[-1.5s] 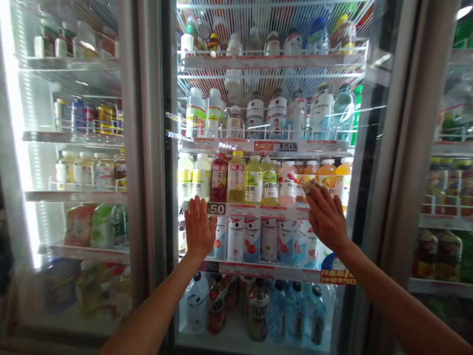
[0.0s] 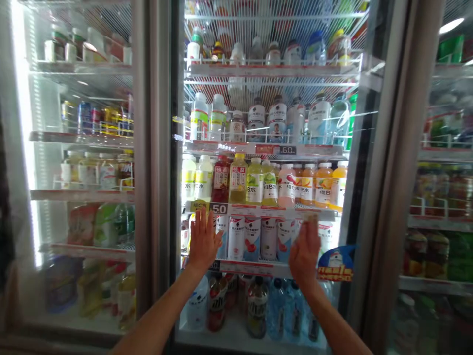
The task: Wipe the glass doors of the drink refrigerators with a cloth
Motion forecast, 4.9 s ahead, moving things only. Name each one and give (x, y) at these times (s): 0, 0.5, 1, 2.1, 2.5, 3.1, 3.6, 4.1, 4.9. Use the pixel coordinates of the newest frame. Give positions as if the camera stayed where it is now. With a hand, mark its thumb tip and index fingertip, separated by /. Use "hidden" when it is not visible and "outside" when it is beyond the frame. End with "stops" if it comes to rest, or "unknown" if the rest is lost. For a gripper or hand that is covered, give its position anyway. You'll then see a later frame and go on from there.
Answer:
small beige patterned cloth: (311, 220) (267, 215) (282, 199) (285, 206) (296, 205) (270, 181) (220, 196) (222, 189) (252, 172)
left hand: (220, 229)/(211, 211) (221, 230)/(213, 212) (220, 232)/(213, 214) (220, 232)/(213, 214) (221, 233)/(213, 214) (213, 234)/(204, 214) (202, 234)/(199, 216) (223, 217)/(218, 196) (245, 188)/(246, 169)
right hand: (298, 243)/(306, 227) (278, 235)/(275, 220) (276, 224)/(276, 208) (293, 227)/(294, 211) (297, 228)/(299, 211) (255, 215)/(253, 196) (231, 217)/(218, 203) (225, 217)/(218, 196) (310, 202)/(314, 183)

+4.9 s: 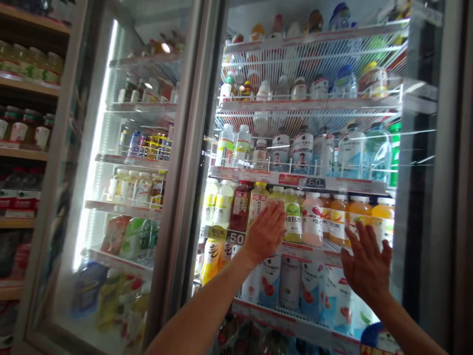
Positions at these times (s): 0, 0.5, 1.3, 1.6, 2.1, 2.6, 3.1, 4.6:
small beige patterned cloth: (275, 206) (252, 180) (381, 197) (414, 242) (329, 142) (248, 132) (260, 134) (309, 135)
left hand: (266, 222)/(269, 203) (262, 194)/(260, 176) (377, 214)/(391, 200) (401, 239)/(415, 234) (332, 168)/(338, 153) (264, 146)/(262, 130) (259, 148)/(260, 134) (325, 157)/(330, 141)
right hand: (345, 248)/(350, 227) (367, 240)/(378, 218) (435, 241)/(460, 215) (453, 236)/outside (404, 200)/(421, 173) (352, 177)/(357, 155) (344, 183)/(348, 161) (407, 188)/(417, 163)

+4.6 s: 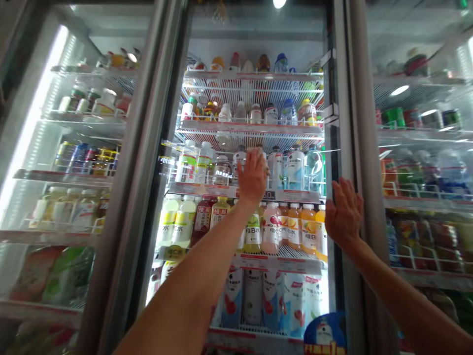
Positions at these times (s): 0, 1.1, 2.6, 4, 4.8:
small beige patterned cloth: (257, 157) (177, 195) (180, 216) (319, 263) (257, 271)
left hand: (270, 176)/(274, 163) (193, 210)/(191, 195) (185, 232)/(187, 217) (307, 266)/(323, 260) (245, 294)/(259, 288)
right hand: (325, 201)/(330, 181) (276, 215)/(277, 197) (277, 232)/(274, 213) (336, 247)/(339, 225) (285, 264)/(282, 243)

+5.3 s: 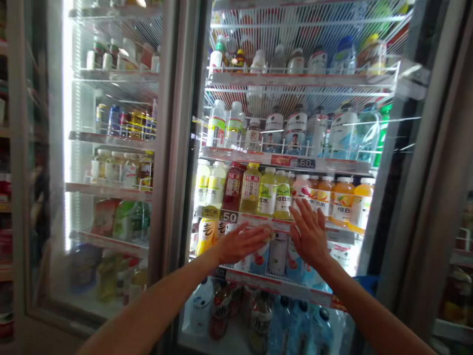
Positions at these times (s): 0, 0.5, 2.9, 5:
small beige patterned cloth: (266, 235) (223, 199) hidden hidden
left hand: (251, 240)/(263, 237) (220, 226)/(230, 219) (240, 307)/(238, 290) outside
right hand: (291, 224)/(291, 205) (276, 222)/(274, 203) outside unknown

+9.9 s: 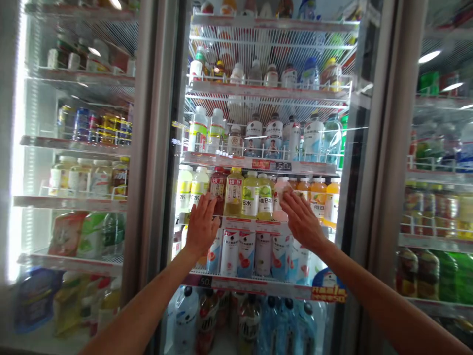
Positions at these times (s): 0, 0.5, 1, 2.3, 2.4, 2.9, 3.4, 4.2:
small beige patterned cloth: (289, 196) (248, 204) (252, 143) (212, 238) (225, 213) (254, 223) (279, 223) (316, 219)
left hand: (216, 216)/(216, 197) (210, 219)/(208, 199) (191, 222)/(190, 203) (186, 227)/(185, 207) (192, 233)/(193, 213) (225, 245)/(230, 226) (237, 255)/(241, 236) (248, 255)/(252, 234)
right hand: (294, 211)/(284, 198) (257, 200)/(242, 189) (237, 172)/(229, 154) (218, 235)/(205, 227) (226, 231)/(214, 222) (256, 239)/(243, 228) (279, 244)/(265, 234) (313, 242)/(306, 228)

